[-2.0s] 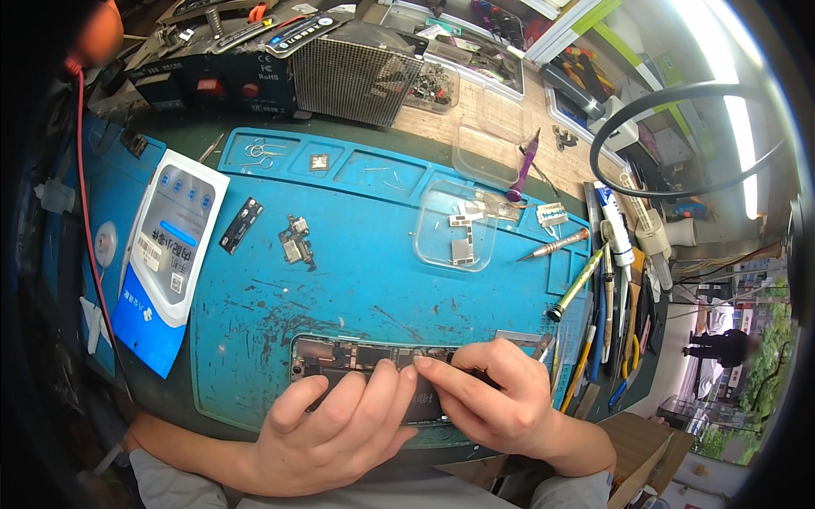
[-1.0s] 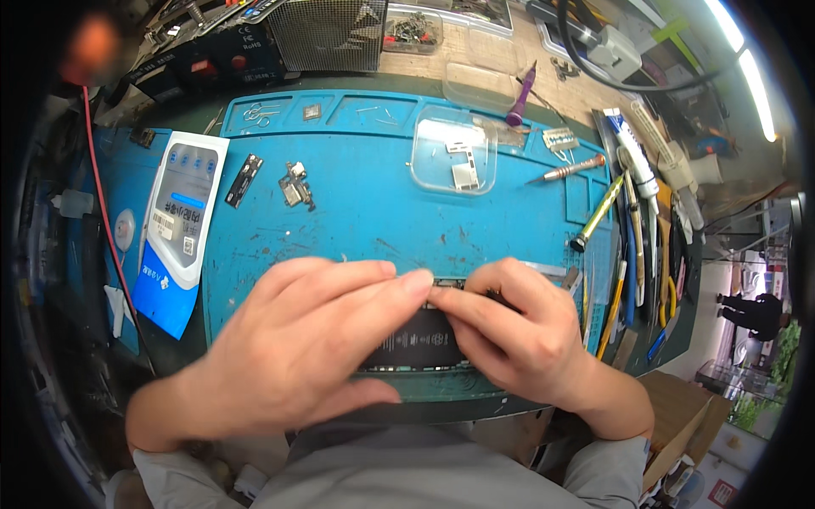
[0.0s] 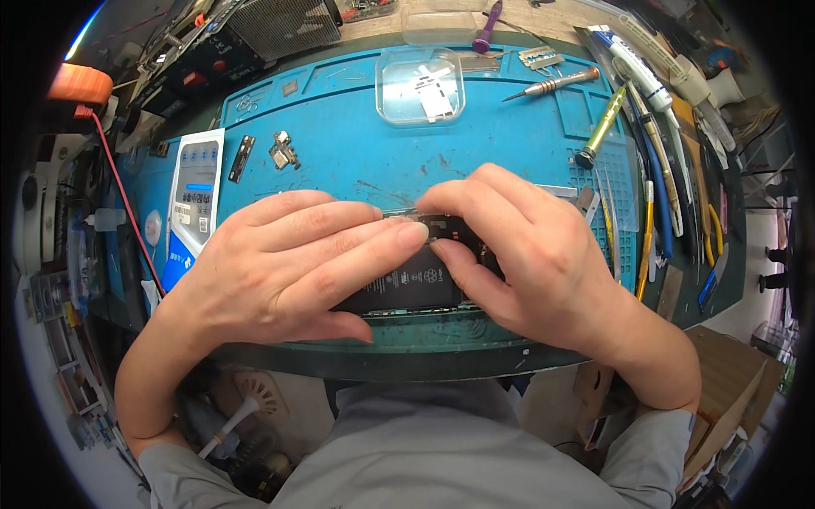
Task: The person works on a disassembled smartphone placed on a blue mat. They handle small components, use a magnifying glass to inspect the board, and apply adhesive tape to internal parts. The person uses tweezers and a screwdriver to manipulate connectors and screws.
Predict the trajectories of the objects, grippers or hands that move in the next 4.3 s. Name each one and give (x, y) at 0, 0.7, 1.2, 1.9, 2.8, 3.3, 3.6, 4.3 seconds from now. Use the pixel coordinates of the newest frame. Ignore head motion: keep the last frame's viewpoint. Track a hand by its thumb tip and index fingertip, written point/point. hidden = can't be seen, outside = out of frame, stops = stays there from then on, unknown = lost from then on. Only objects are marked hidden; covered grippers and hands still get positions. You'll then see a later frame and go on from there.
black charging port flex cable: (466, 242) (466, 234) (465, 232) (464, 229) (485, 243) (484, 244) (486, 234) (470, 285)
left hand: (375, 334)/(402, 222) (382, 321)/(412, 225) (383, 319)/(396, 232) (401, 329)/(398, 248) (407, 334)/(401, 254) (405, 334)/(399, 255) (404, 330)/(397, 249) (405, 324)/(412, 252)
right hand: (454, 242)/(437, 213) (453, 250)/(441, 203) (457, 252)/(439, 227) (474, 264)/(435, 235) (477, 276)/(434, 233) (477, 274)/(434, 233) (482, 262)/(458, 202) (499, 302)/(461, 304)

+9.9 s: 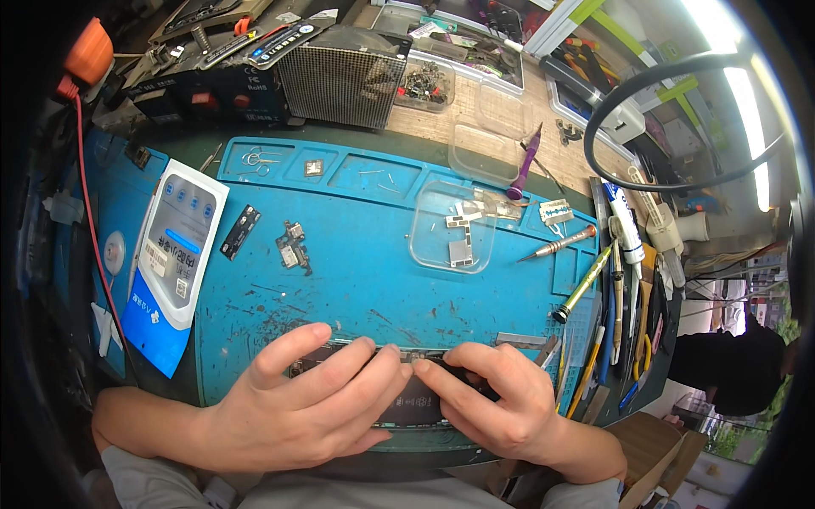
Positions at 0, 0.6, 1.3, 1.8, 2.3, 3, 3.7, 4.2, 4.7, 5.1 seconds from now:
right hand: (457, 389)/(424, 365) (452, 396)/(430, 361) (453, 400)/(430, 370) (452, 400)/(430, 368) (450, 394)/(430, 360) (481, 388)/(488, 359) (576, 424)/(603, 409) (565, 435)/(594, 422) (559, 426)/(589, 412) (565, 432)/(600, 418)

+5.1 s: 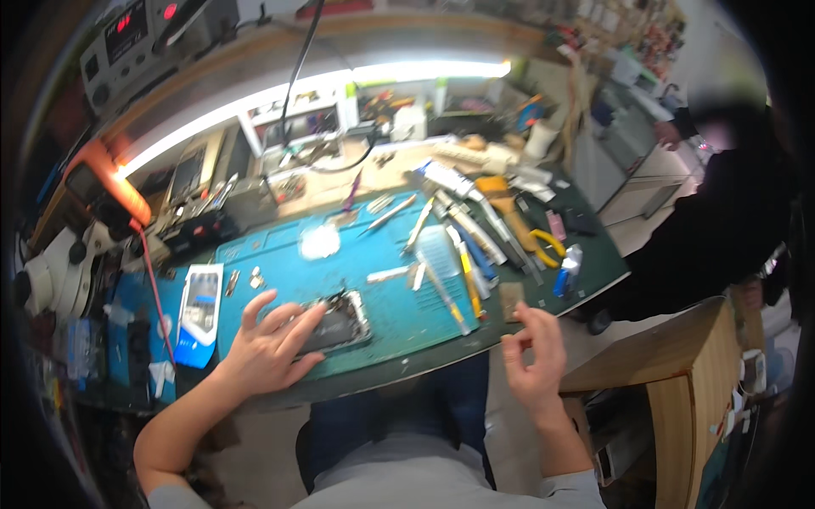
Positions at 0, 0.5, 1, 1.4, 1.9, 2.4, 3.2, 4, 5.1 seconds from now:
white multi-head charging cable: (585, 107) (589, 94) (645, 224) (610, 257) (586, 282) (565, 269) (551, 268) (521, 279) (527, 278)
left hand: (315, 357)/(320, 307) (308, 347)/(293, 312) (372, 411)/(388, 406) (530, 393)/(531, 385) (512, 430)/(524, 438) (366, 351)/(370, 322) (354, 318)/(372, 244) (334, 266)/(341, 229) (356, 310)/(368, 240)
right hand: (506, 337)/(518, 304) (590, 103)/(606, 91) (646, 286)/(649, 310) (556, 388)/(535, 390) (563, 400)/(565, 398) (511, 319)/(510, 317) (414, 277)/(413, 269) (395, 284)/(398, 276) (394, 298)/(389, 290)

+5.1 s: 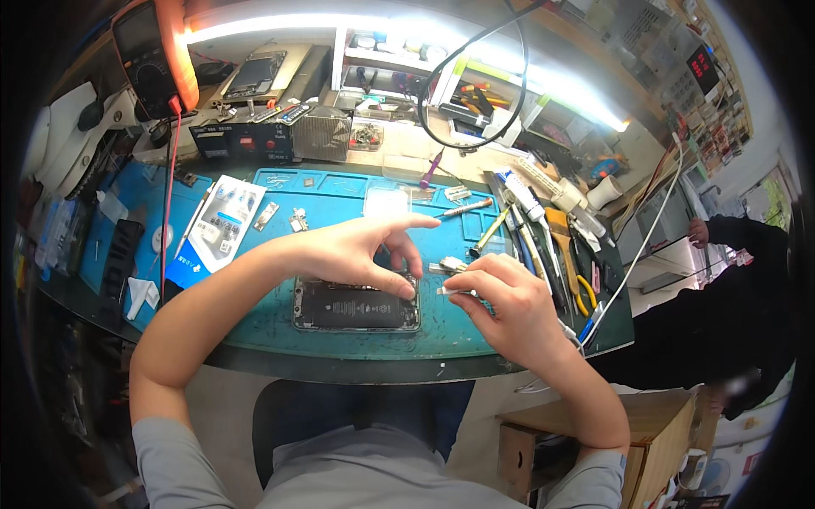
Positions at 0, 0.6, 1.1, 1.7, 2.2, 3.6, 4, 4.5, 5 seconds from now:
black charging port flex cable: (410, 280) (414, 286) (417, 289) (411, 304) (410, 300) (410, 296) (409, 295) (410, 295) (414, 290)
white multi-head charging cable: (591, 324) (587, 317) (587, 319) (607, 315) (609, 321) (610, 320) (611, 321) (612, 321) (595, 323)
left hand: (407, 296)/(439, 226) (414, 302)/(441, 243) (415, 299)/(442, 244) (408, 304)/(433, 243) (405, 302)/(437, 248) (406, 304)/(434, 249) (406, 304)/(433, 249) (408, 303)/(436, 249) (411, 302)/(440, 248)
right hand: (457, 298)/(457, 289) (440, 301)/(439, 292) (439, 304)/(437, 295) (428, 304)/(432, 298) (423, 306)/(430, 298) (417, 308)/(421, 295) (420, 306)/(421, 295) (470, 290)/(468, 277) (463, 309)/(449, 299)

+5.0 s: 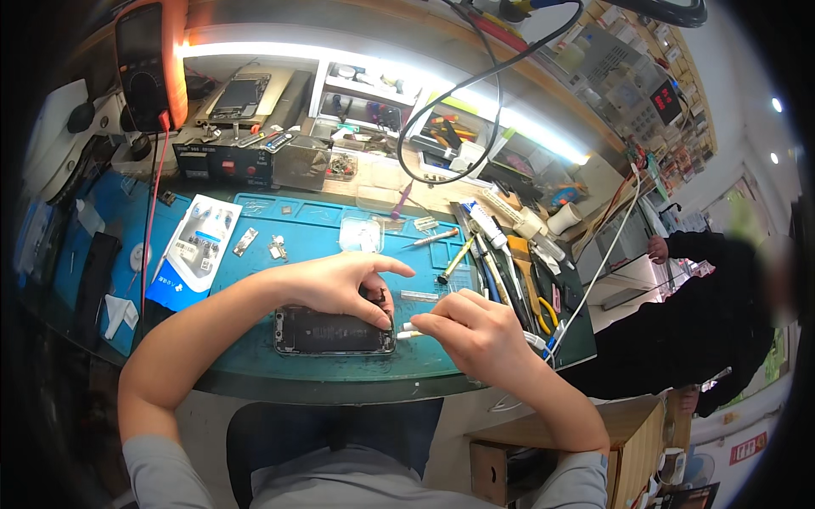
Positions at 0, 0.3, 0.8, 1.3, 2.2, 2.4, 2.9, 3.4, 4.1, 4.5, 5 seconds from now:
opened smartphone: (334, 330) (334, 330) (334, 330) (334, 330) (334, 330) (334, 330) (334, 330) (334, 330) (334, 330) (334, 330) (308, 315)
black charging port flex cable: (387, 314) (388, 314) (387, 318) (389, 323) (390, 323) (389, 324) (389, 315) (405, 297) (209, 219) (202, 243) (202, 243)
white multi-head charging cable: (558, 338) (556, 337) (555, 338) (560, 335) (561, 336) (561, 336) (573, 318) (559, 329) stops
left hand: (386, 326)/(411, 274) (388, 326)/(413, 274) (384, 326)/(408, 273) (380, 325)/(403, 269) (384, 329)/(402, 274) (383, 328)/(404, 274) (393, 323)/(412, 272) (404, 297)/(417, 254) (192, 398)/(189, 380) (269, 373)/(252, 304) (255, 351)/(268, 253)
right hand: (435, 331)/(423, 322) (429, 326)/(419, 318) (422, 327)/(411, 318) (420, 329)/(407, 319) (411, 329)/(411, 322) (403, 330)/(404, 320) (476, 272)/(479, 245) (410, 311)/(409, 275) (222, 231)/(226, 215) (377, 237)/(374, 228) (481, 267)/(481, 249)

